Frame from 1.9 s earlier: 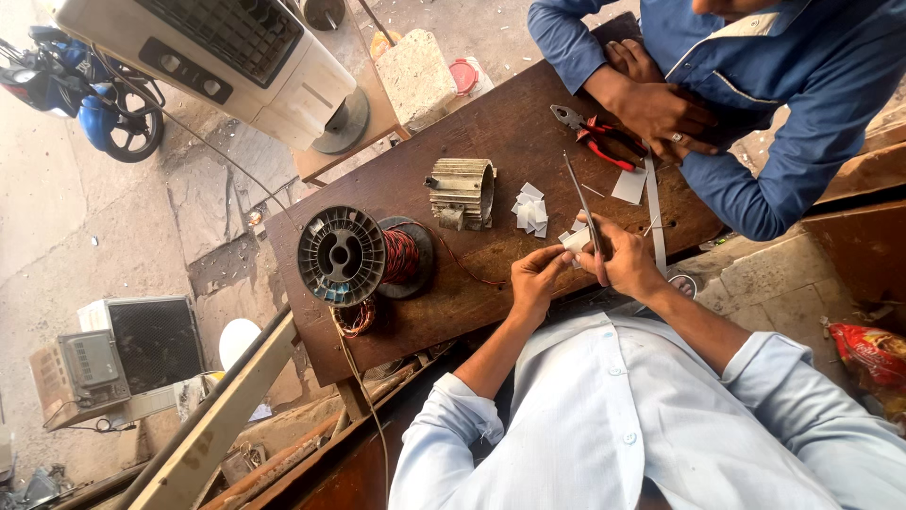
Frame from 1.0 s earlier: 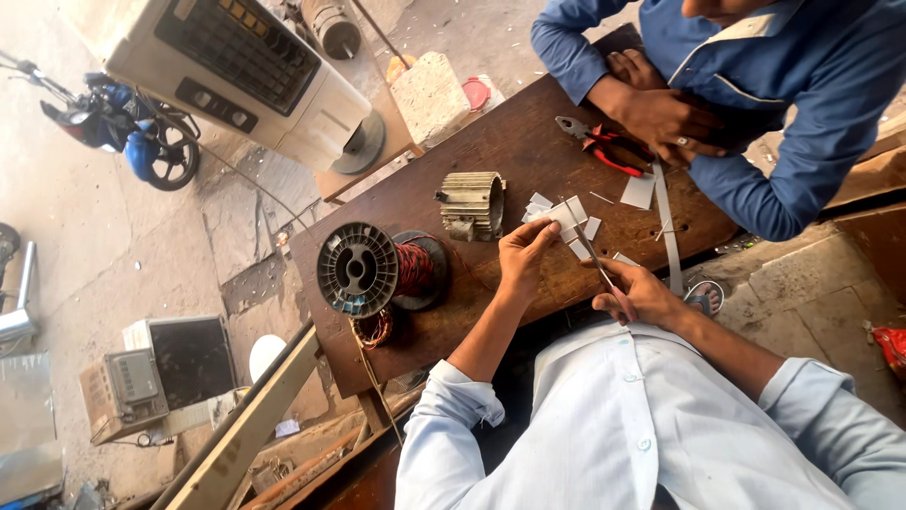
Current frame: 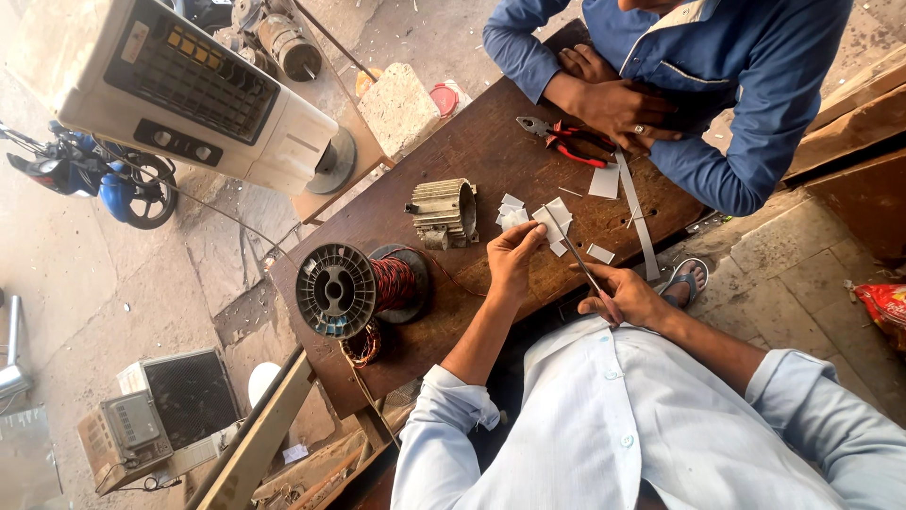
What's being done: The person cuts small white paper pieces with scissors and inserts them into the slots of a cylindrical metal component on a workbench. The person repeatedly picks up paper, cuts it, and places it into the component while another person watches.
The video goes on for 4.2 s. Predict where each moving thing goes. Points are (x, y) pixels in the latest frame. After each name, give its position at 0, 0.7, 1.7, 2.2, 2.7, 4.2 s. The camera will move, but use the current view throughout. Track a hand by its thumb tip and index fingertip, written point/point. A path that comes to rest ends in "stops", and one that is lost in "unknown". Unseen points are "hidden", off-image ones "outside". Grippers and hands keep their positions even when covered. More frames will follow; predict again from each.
scissors with reddish handles: (583, 269) (585, 250) (724, 222) (684, 223) (783, 283) (570, 219)
small white paper piece: (551, 217) (562, 260) (678, 236) (639, 240) (710, 236) (551, 253)
small white paper piece: (600, 254) hidden hidden (571, 243) (504, 263) (541, 243)
left hand: (541, 231)/(542, 224) (555, 256)/(556, 256) (588, 238)/(581, 223) (565, 244)/(569, 242) (507, 266)/(506, 259) (541, 253)/(543, 246)
right hand: (579, 314)/(573, 267) (572, 281)/(570, 243) (682, 244)/(701, 211) (645, 253)/(660, 220) (691, 238)/(708, 230) (557, 263)/(562, 226)

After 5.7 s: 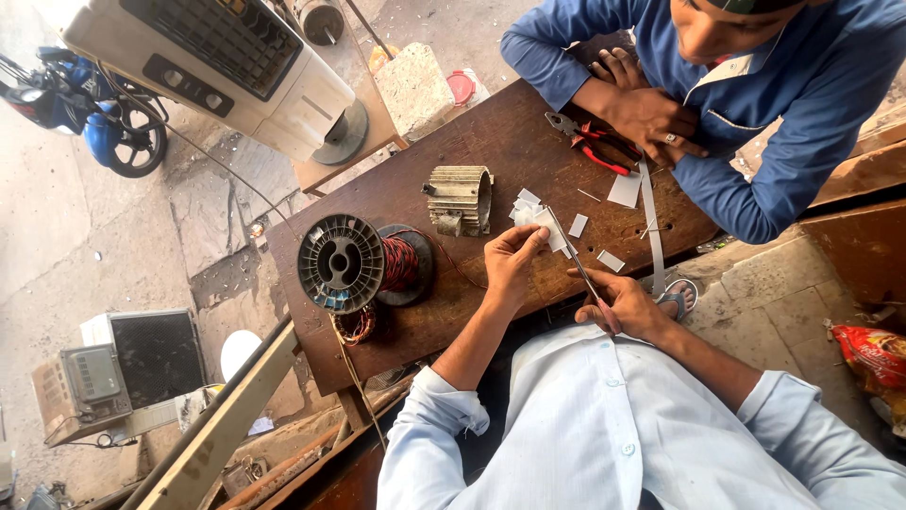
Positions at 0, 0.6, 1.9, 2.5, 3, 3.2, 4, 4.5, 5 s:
scissors with reddish handles: (583, 273) (595, 251) (634, 212) stops
ribbed cylindrical motor housing: (460, 200) (460, 200) (460, 200) (460, 200) (460, 200) (460, 200) (460, 200) (462, 194) (509, 256)
small white paper piece: (545, 222) (563, 247) (501, 273) (502, 293) (526, 286) (526, 284) (529, 276) (561, 253) (540, 270)
left hand: (542, 232)/(544, 228) (557, 243)/(559, 243) (499, 278)/(499, 270) (498, 300)/(495, 295) (516, 288)/(515, 281) (526, 282)/(526, 274) (525, 275)/(528, 277) (486, 206)/(411, 184) (505, 272)/(451, 238)
right hand: (577, 320)/(572, 271) (586, 288)/(582, 248) (556, 296)/(549, 261) (512, 243)/(500, 220) (529, 251)/(520, 233) (532, 296)/(524, 281) (535, 283)/(534, 277) (565, 259)/(568, 253) (544, 277)/(545, 271)

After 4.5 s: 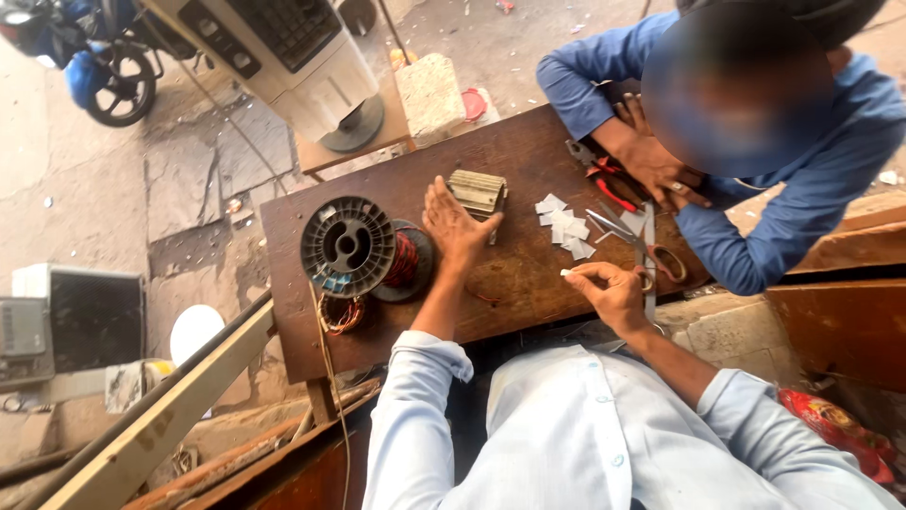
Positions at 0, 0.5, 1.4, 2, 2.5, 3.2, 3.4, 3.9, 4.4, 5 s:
ribbed cylindrical motor housing: (477, 200) (510, 268) (509, 268) (510, 267) (519, 273) (523, 285) (522, 289) (523, 286) (527, 281) (532, 272)
small white paper piece: (566, 272) (544, 285) hidden hidden hidden hidden hidden hidden hidden hidden
small white paper piece: hidden hidden hidden hidden hidden hidden hidden hidden (559, 228) (557, 269)
left hand: (501, 215)/(434, 177) (508, 280)/(460, 238) (509, 285)/(459, 242) (509, 286)/(459, 241) (534, 294)/(477, 263) (517, 281)/(521, 273) (516, 280)/(520, 273) (515, 271)/(519, 270) (497, 269)/(500, 268) (525, 292)/(518, 273)
right hand: (570, 278)/(573, 273) (546, 291)/(549, 286) (530, 284)/(532, 282) (541, 282)/(535, 278) (542, 285)/(531, 272) (544, 281)/(540, 285) (543, 281)/(540, 287) (566, 259)/(568, 260) (553, 240)/(556, 226) (569, 271)/(566, 269)

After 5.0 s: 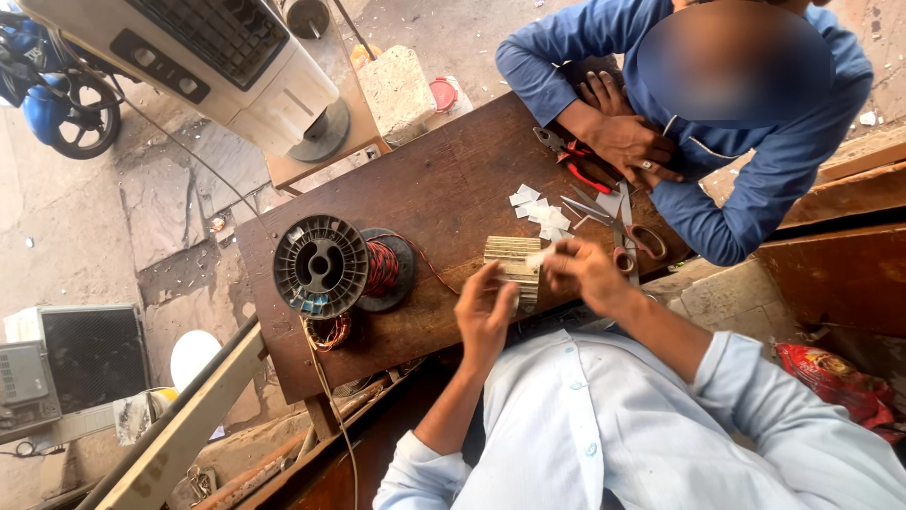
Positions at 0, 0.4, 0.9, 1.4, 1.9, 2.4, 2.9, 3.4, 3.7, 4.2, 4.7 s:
small white paper piece: (538, 258) (531, 286) (534, 288) (545, 269) hidden hidden hidden hidden hidden hidden hidden
left hand: (508, 288)/(499, 269) (526, 288)/(528, 279) (536, 295)/(533, 292) (482, 245)/(479, 236) (467, 246)/(468, 240) (468, 247)/(470, 241) (465, 246)/(468, 239) (463, 246)/(466, 240) (462, 246)/(466, 241) (500, 254)/(480, 251) (509, 261)/(476, 246)
right hand: (550, 258)/(548, 256) (539, 304)/(539, 287) (546, 297)/(541, 291) (548, 277)/(551, 271) (523, 285)/(523, 281) (519, 283)/(521, 275) (525, 286)/(523, 270) (528, 278)/(526, 270) (530, 274)/(523, 271) (570, 225)/(574, 214) (574, 224)/(577, 217)

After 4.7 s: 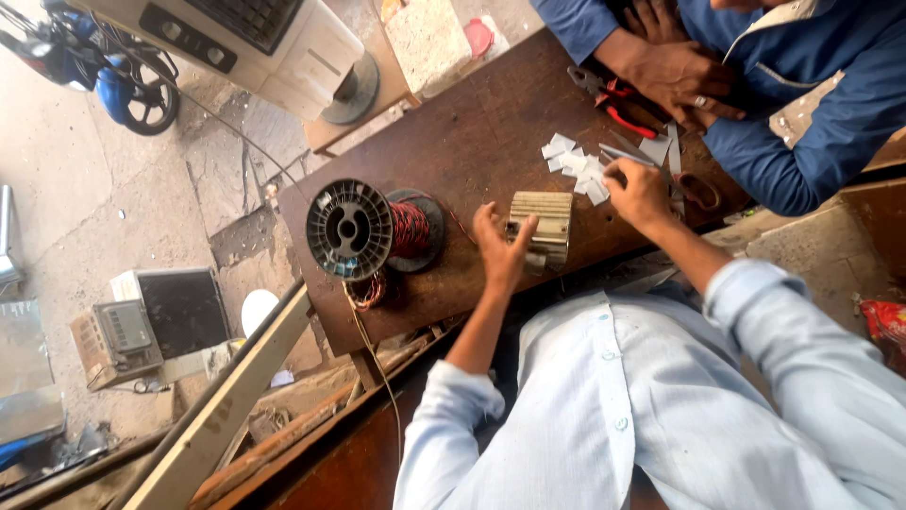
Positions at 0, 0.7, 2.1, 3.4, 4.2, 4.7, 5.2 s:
ribbed cylindrical motor housing: (539, 228) (539, 228) (517, 231) stops
small white paper piece: (600, 171) (573, 227) hidden hidden (548, 227) (536, 236) hidden
left hand: (528, 220)/(496, 205) (565, 236)/(568, 226) (510, 223)/(489, 207) (508, 223)/(487, 206) stops
right hand: (603, 178)/(606, 170) (578, 237)/(577, 223) (542, 242)/(546, 239) (541, 247)/(535, 234) (554, 239)/(546, 224) (541, 249)/(539, 240) (538, 241)/(536, 237)

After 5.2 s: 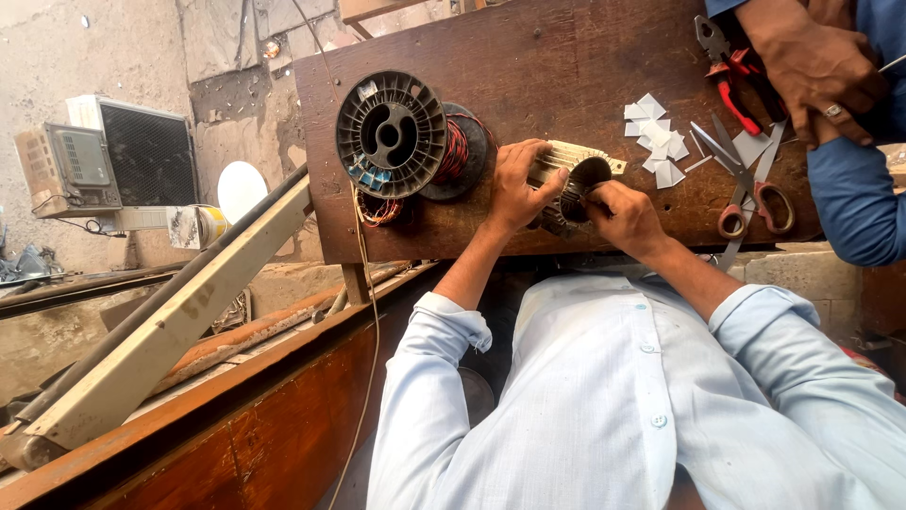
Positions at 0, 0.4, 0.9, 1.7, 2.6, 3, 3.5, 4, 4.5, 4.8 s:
ribbed cylindrical motor housing: (573, 183) (573, 182) (576, 186) (579, 186) (590, 209) (589, 205) (591, 203) (615, 189) stops
small white paper piece: hidden hidden hidden hidden hidden (658, 182) (650, 165) (650, 157) (625, 215) (640, 210)
left hand: (564, 172)/(548, 149) (565, 172)/(547, 149) (566, 173)/(551, 149) (569, 174)/(553, 149) (574, 201)/(575, 208) (580, 193)/(578, 204) (580, 195)/(583, 197) (611, 194)/(604, 166) (615, 226)/(623, 217) (640, 220)/(634, 194)
right hand: (589, 203)/(590, 198) (583, 196)/(595, 195) (592, 209)/(591, 201) (594, 205)/(588, 193) (612, 219)/(607, 218) (612, 215)/(608, 221) (656, 151)/(677, 145) (650, 176)/(649, 162) (631, 230)/(632, 218) (656, 219)/(655, 215)

